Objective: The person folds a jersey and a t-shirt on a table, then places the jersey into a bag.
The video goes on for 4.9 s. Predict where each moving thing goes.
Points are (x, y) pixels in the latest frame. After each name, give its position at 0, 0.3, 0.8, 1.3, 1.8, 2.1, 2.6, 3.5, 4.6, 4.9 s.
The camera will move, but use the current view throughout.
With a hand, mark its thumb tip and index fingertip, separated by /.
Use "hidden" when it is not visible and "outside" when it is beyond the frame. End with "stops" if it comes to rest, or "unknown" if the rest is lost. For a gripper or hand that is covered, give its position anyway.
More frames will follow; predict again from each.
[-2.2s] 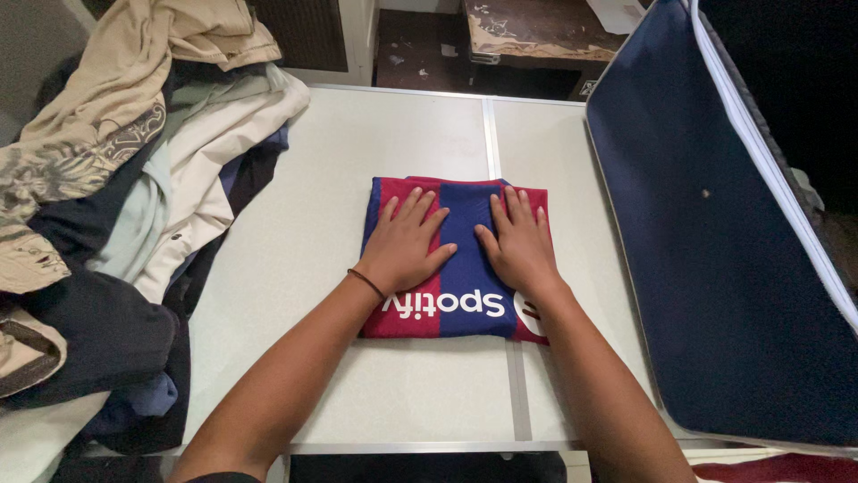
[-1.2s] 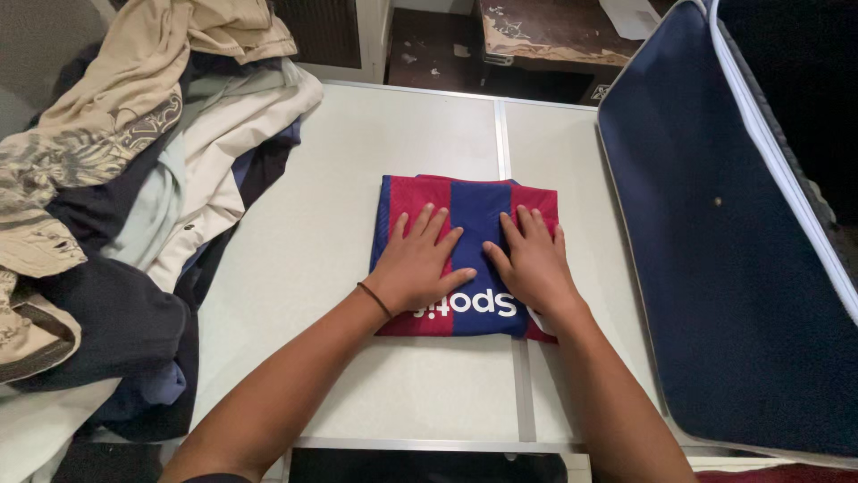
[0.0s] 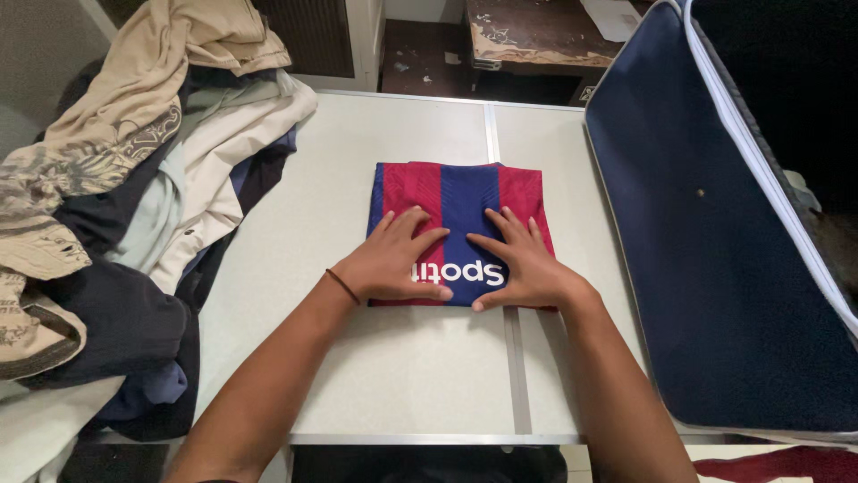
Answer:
red and blue striped jersey: (461, 235) (456, 229) (462, 220) (462, 221) (458, 214) (458, 212) (453, 218) (451, 219) (447, 204) (445, 207)
left hand: (447, 300)/(443, 229) (422, 304)/(429, 220) (368, 194)/(355, 196) (389, 223)/(374, 229) (384, 221)/(363, 224) (379, 206)/(367, 213) (377, 220)/(357, 232) (379, 214)/(361, 225) (363, 209)/(351, 213) (364, 218)/(348, 238)
right hand: (476, 318)/(470, 237) (482, 317)/(468, 229) (490, 261)/(504, 209) (537, 221)/(550, 223) (541, 221)/(550, 230) (546, 213)/(550, 221) (535, 226)/(540, 250) (535, 216)/(538, 235) (531, 228)/(532, 227) (520, 228)/(531, 244)

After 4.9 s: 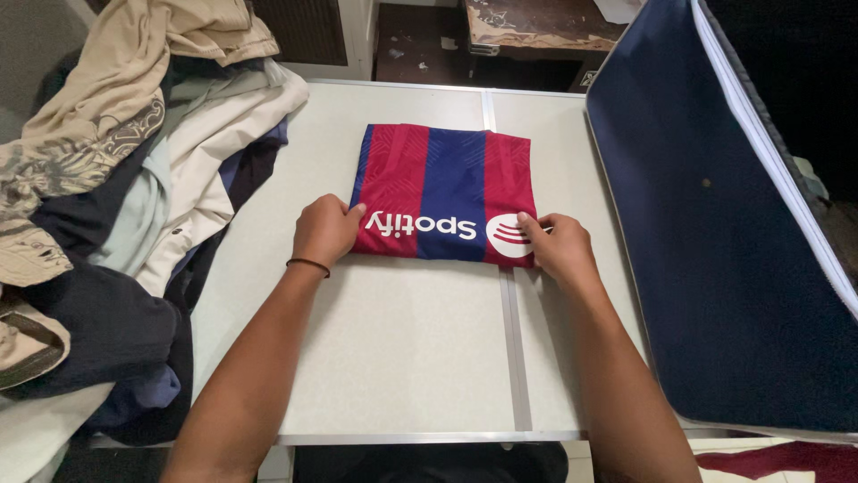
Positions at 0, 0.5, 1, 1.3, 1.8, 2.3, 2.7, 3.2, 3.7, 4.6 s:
red and blue striped jersey: (445, 196) (446, 193) (445, 200) (443, 201) (443, 200) (444, 201) (448, 190) (443, 199) (444, 211) (443, 215)
left hand: (362, 208)/(346, 229) (368, 200)/(349, 219) (372, 202)/(353, 214) (368, 205)/(349, 216) (364, 221)/(344, 208) (362, 201)/(341, 192) (368, 200)/(351, 188) (363, 211)/(341, 200) (372, 200)/(342, 212) (382, 204)/(362, 185)
right hand: (523, 216)/(533, 233) (524, 205)/(526, 229) (528, 201)/(520, 225) (528, 204)/(521, 233) (524, 219)/(541, 225) (521, 222)/(529, 230) (529, 204)/(535, 208) (526, 202)/(536, 227) (525, 218)/(533, 227) (514, 201)/(532, 186)

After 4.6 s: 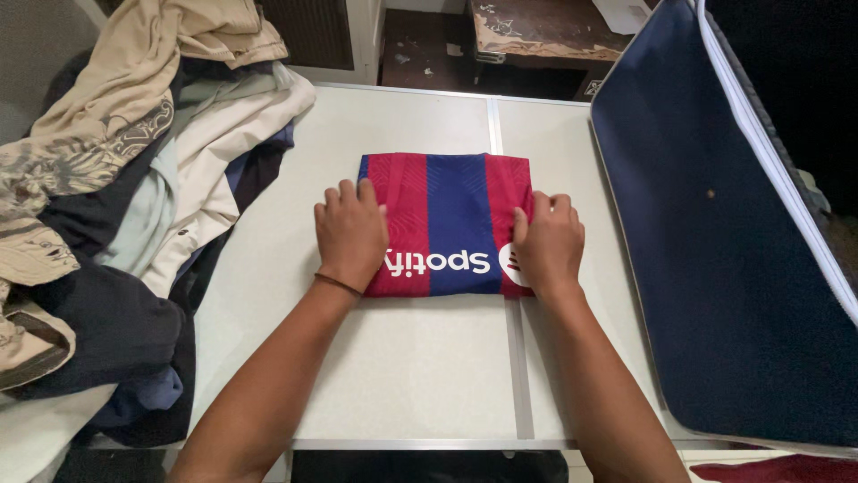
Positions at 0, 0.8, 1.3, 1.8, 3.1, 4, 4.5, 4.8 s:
red and blue striped jersey: (445, 224) (446, 261) (443, 259) (451, 258) (444, 255) (454, 241) stops
left hand: (384, 212)/(364, 192) (434, 254)/(405, 229) (437, 255)/(401, 193) (417, 230)/(391, 186) (417, 241)/(405, 201) (446, 271)/(434, 211) (456, 314)/(452, 235) (441, 318)/(448, 232)
right hand: (517, 212)/(535, 197) (477, 259)/(490, 229) (461, 233)/(479, 195) (495, 227)/(516, 196) (472, 243)/(491, 203) (473, 250)/(485, 212) (486, 325)/(477, 242) (501, 337)/(475, 241)

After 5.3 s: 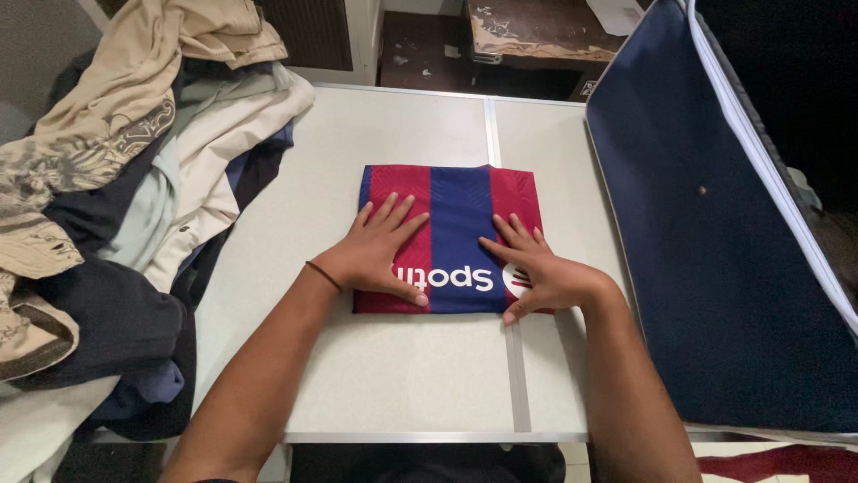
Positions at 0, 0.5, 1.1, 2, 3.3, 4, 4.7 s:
red and blue striped jersey: (450, 239) (441, 241) (459, 230) (468, 219) (462, 193) (436, 222) (439, 215)
left hand: (420, 311)/(423, 214) (370, 234)/(391, 209) (348, 201)/(351, 199) (332, 195)/(336, 193) (383, 185)/(394, 177) (375, 209)/(344, 149) (400, 228)/(359, 245)
right hand: (508, 331)/(481, 240) (472, 265)/(475, 238) (481, 256)/(485, 220) (420, 261)/(377, 211) (528, 187)/(501, 104) (497, 227)/(516, 195) (514, 210)/(535, 193)

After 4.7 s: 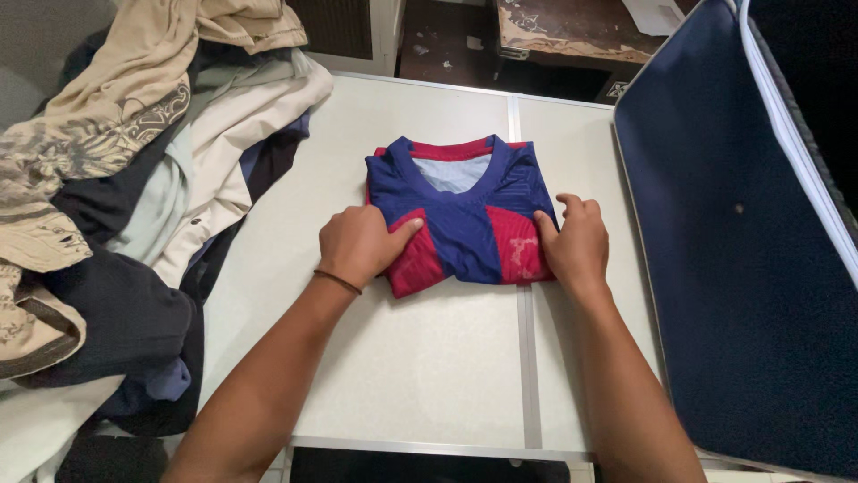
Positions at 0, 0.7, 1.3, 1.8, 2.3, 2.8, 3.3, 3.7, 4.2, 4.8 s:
red and blue striped jersey: (460, 215) (459, 206) (458, 208) (461, 198) (459, 200) (455, 202) (461, 208) (459, 206) (468, 196) (466, 193)
left hand: (420, 226)/(376, 240) (406, 198)/(375, 190) (414, 226)/(382, 237) (411, 213)/(373, 197) (392, 201)/(372, 208) (389, 195)/(365, 210) (390, 202)/(374, 201) (391, 159)/(375, 187) (393, 124)/(385, 126) (397, 175)/(372, 183)
right hand: (539, 214)/(562, 197) (538, 206)/(556, 216) (534, 213)/(555, 235) (537, 206)/(559, 218) (547, 211)/(557, 220) (537, 215)/(552, 226) (544, 227)/(555, 235) (536, 173)/(548, 202) (552, 160)/(562, 159) (547, 177)/(558, 188)

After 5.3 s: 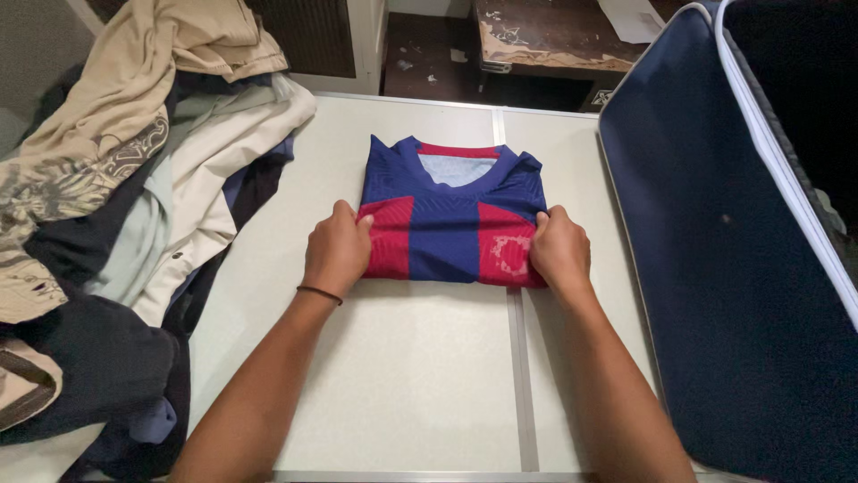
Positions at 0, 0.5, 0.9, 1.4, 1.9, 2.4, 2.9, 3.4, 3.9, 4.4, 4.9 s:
left hand: (371, 219)/(351, 220) (375, 232)/(351, 238) (385, 162)/(366, 179) (372, 148)/(364, 149) (377, 145)/(369, 156) (375, 143)/(364, 136) (372, 144)/(356, 136) (386, 169)/(358, 157) (375, 228)/(357, 240) (377, 228)/(349, 245) (378, 231)/(359, 245)
right hand: (542, 214)/(547, 223) (533, 221)/(548, 228) (533, 161)/(542, 182) (534, 146)/(529, 157) (524, 152)/(524, 158) (527, 148)/(531, 143) (534, 150)/(537, 145) (539, 167)/(542, 196) (523, 232)/(542, 256) (525, 236)/(550, 256) (525, 232)/(543, 251)

